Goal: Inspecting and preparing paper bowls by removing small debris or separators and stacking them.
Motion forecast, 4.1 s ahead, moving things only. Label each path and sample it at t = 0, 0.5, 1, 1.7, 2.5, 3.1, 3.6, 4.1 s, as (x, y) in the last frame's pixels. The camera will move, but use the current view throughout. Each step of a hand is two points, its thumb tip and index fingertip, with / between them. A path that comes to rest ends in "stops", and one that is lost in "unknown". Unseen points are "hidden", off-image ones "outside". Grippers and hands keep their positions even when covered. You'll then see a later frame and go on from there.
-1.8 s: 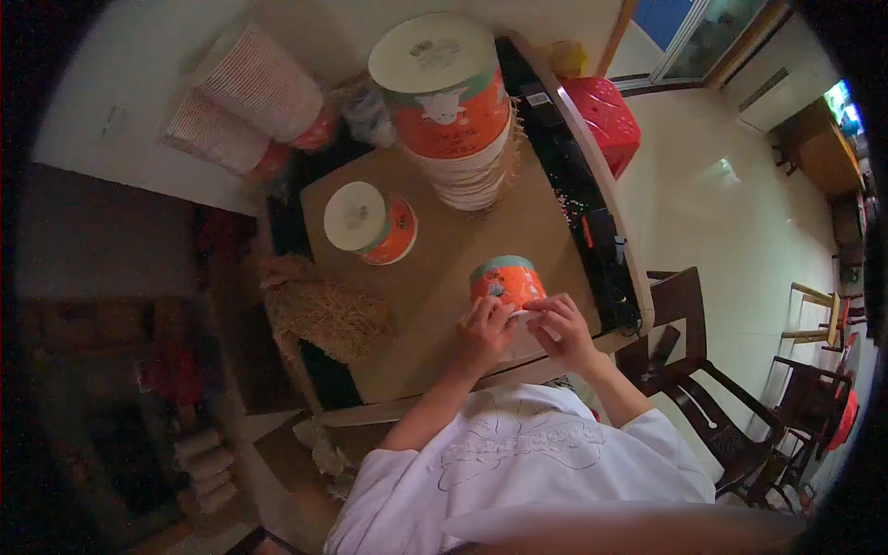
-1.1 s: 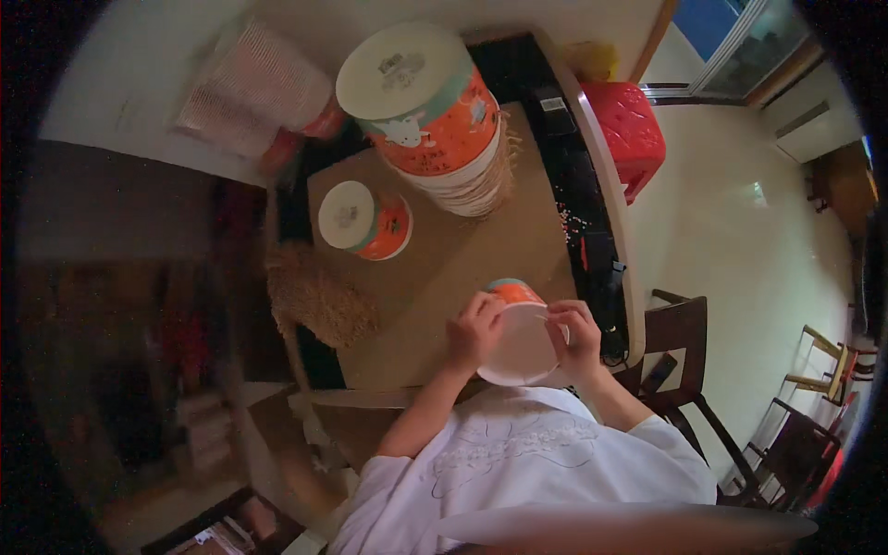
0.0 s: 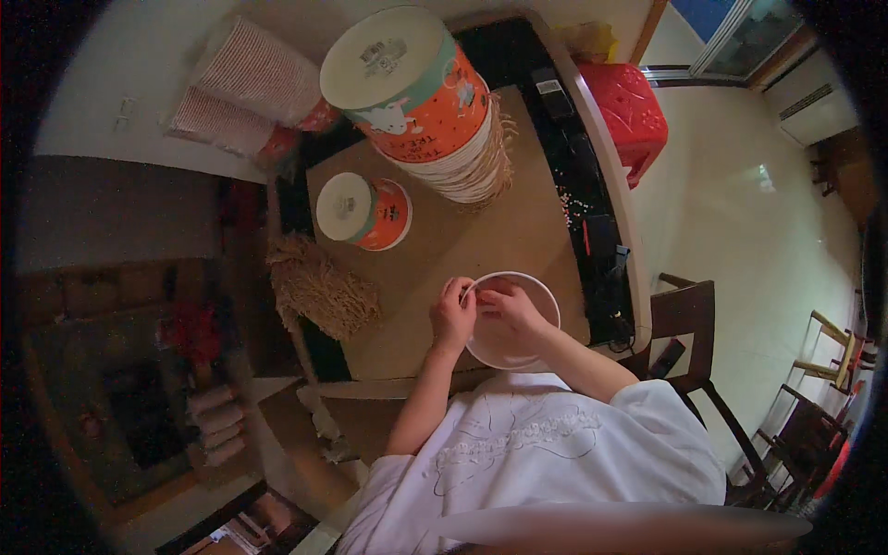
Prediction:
orange paper bucket with teal band: (512, 322) (512, 322) (508, 325) (499, 319) (504, 333) (492, 328) (479, 343) (481, 352)
left hand: (471, 291)/(470, 286) (470, 294)/(468, 288) (457, 298)/(469, 284) (441, 302)/(445, 301) (456, 284)/(460, 284) (441, 306)/(445, 309) (450, 295)/(450, 300) (458, 295)/(458, 295)
right hand: (484, 293)/(477, 290) (482, 292)/(475, 291) (478, 296)/(473, 298) (438, 353)/(425, 329) (464, 285)/(470, 283) (486, 354)/(484, 347) (435, 329)/(436, 321) (462, 303)/(464, 304)

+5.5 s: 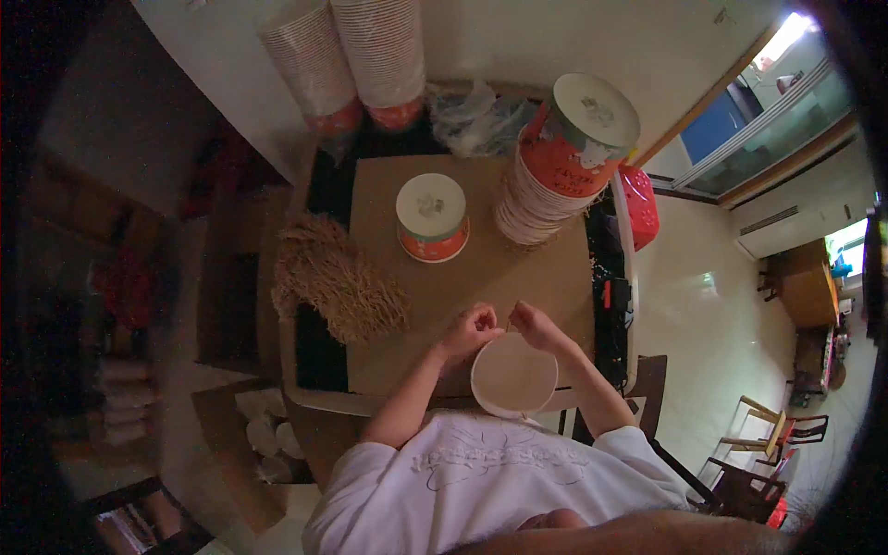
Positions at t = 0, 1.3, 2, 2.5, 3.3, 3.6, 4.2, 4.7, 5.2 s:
right hand: (514, 317)/(516, 321) (510, 327)/(511, 326) (513, 337)/(507, 326) (511, 328)/(509, 319) (502, 328)/(499, 327) stops

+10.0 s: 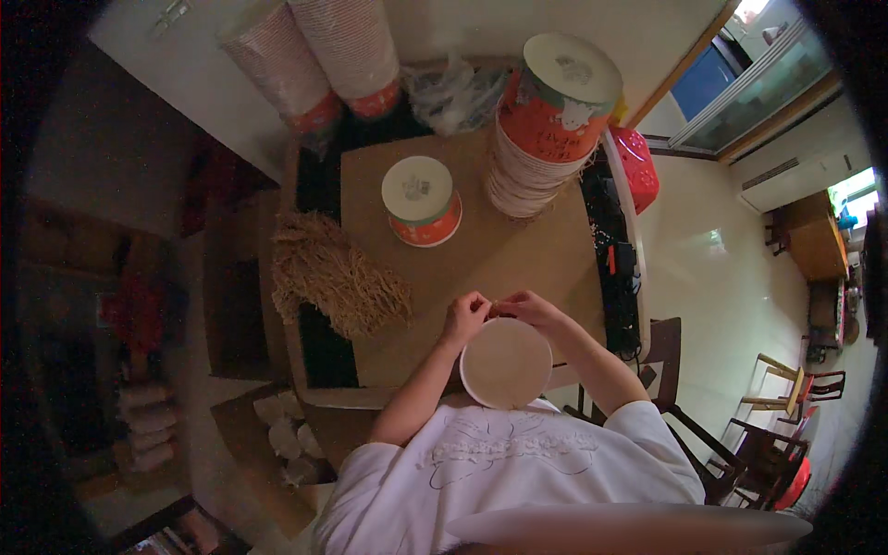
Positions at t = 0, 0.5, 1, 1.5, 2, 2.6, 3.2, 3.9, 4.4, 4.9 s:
orange paper bucket with teal band: (506, 362) (508, 363) (506, 365) (508, 362) (504, 360) (503, 360) (504, 361) (506, 360) (512, 329) (482, 289)
left hand: (486, 303)/(484, 307) (483, 303)/(481, 305) (492, 306)/(493, 306) (494, 307)/(494, 305) (490, 296)/(488, 295) (489, 297)/(488, 295) (489, 296)/(487, 297) (477, 314)/(478, 311) (459, 312)/(453, 307) (478, 308)/(481, 318)
right hand: (496, 307)/(493, 314) (504, 310)/(505, 314) (503, 309)/(499, 316) (507, 313)/(505, 315) (504, 306)/(502, 311) (499, 309)/(499, 317) (508, 324)/(510, 323) (520, 326)/(516, 318) (521, 286)/(514, 282) (489, 324)/(480, 311)

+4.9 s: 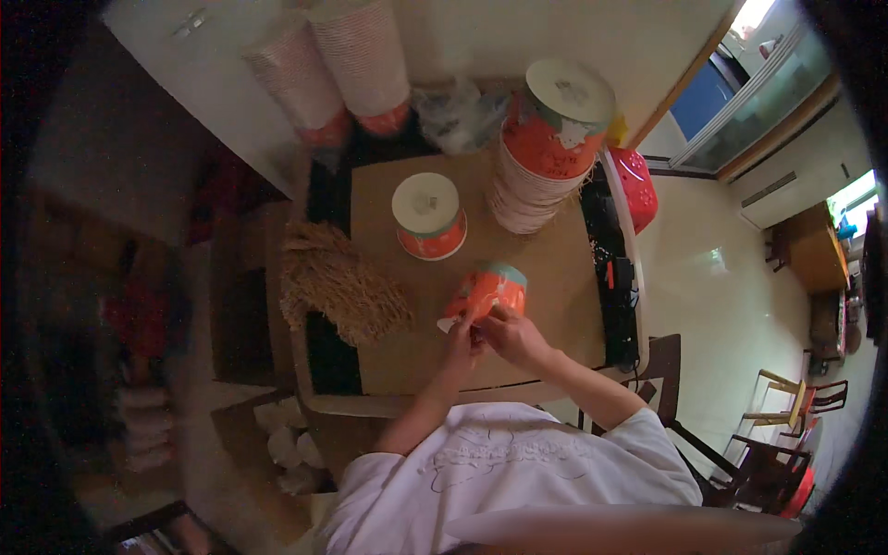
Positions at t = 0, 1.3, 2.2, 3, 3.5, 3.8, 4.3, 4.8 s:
orange paper bucket with teal band: (487, 298) (565, 257) (574, 93) (557, 117) (559, 118) stops
orange paper bucket with teal band: (429, 214) (429, 214) (429, 214) (429, 214) (429, 214) (429, 214) (448, 219) (426, 231)
left hand: (483, 316)/(485, 326) (508, 317)/(517, 322) (547, 166)/(553, 158) (521, 187)/(525, 185) (514, 223)/(514, 223) (486, 262)/(487, 263) (402, 241)/(405, 241) (392, 229)/(393, 228)
right hand: (492, 332)/(484, 318) (623, 281)/(628, 272) (601, 100)/(601, 89) (584, 124)/(584, 114) (582, 123)/(577, 111) (585, 125)/(574, 106) (493, 239)/(491, 242) (469, 235)/(471, 239)

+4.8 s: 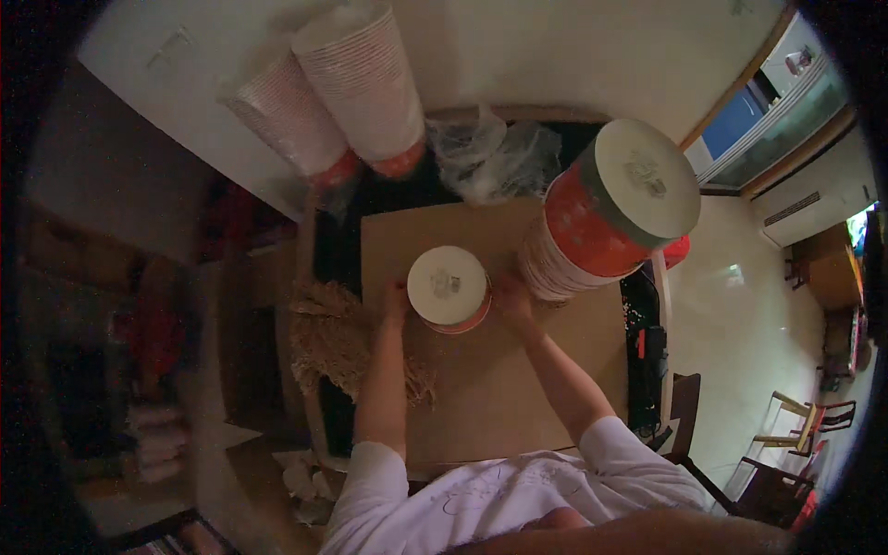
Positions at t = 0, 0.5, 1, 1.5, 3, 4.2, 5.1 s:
orange paper bucket with teal band: (448, 289) (462, 293) (465, 288) (460, 289) (508, 417) (524, 432) (526, 430)
left hand: (411, 281)/(412, 279) (414, 283)/(415, 286) (421, 278)/(426, 281) (422, 283)/(426, 288) (386, 341)/(384, 334) outside outside
right hand: (495, 289)/(497, 293) (494, 300)/(497, 294) (504, 284)/(502, 277) (503, 292)/(506, 292) (567, 358)/(551, 355) (510, 469)/(509, 466) (502, 473)/(500, 468)

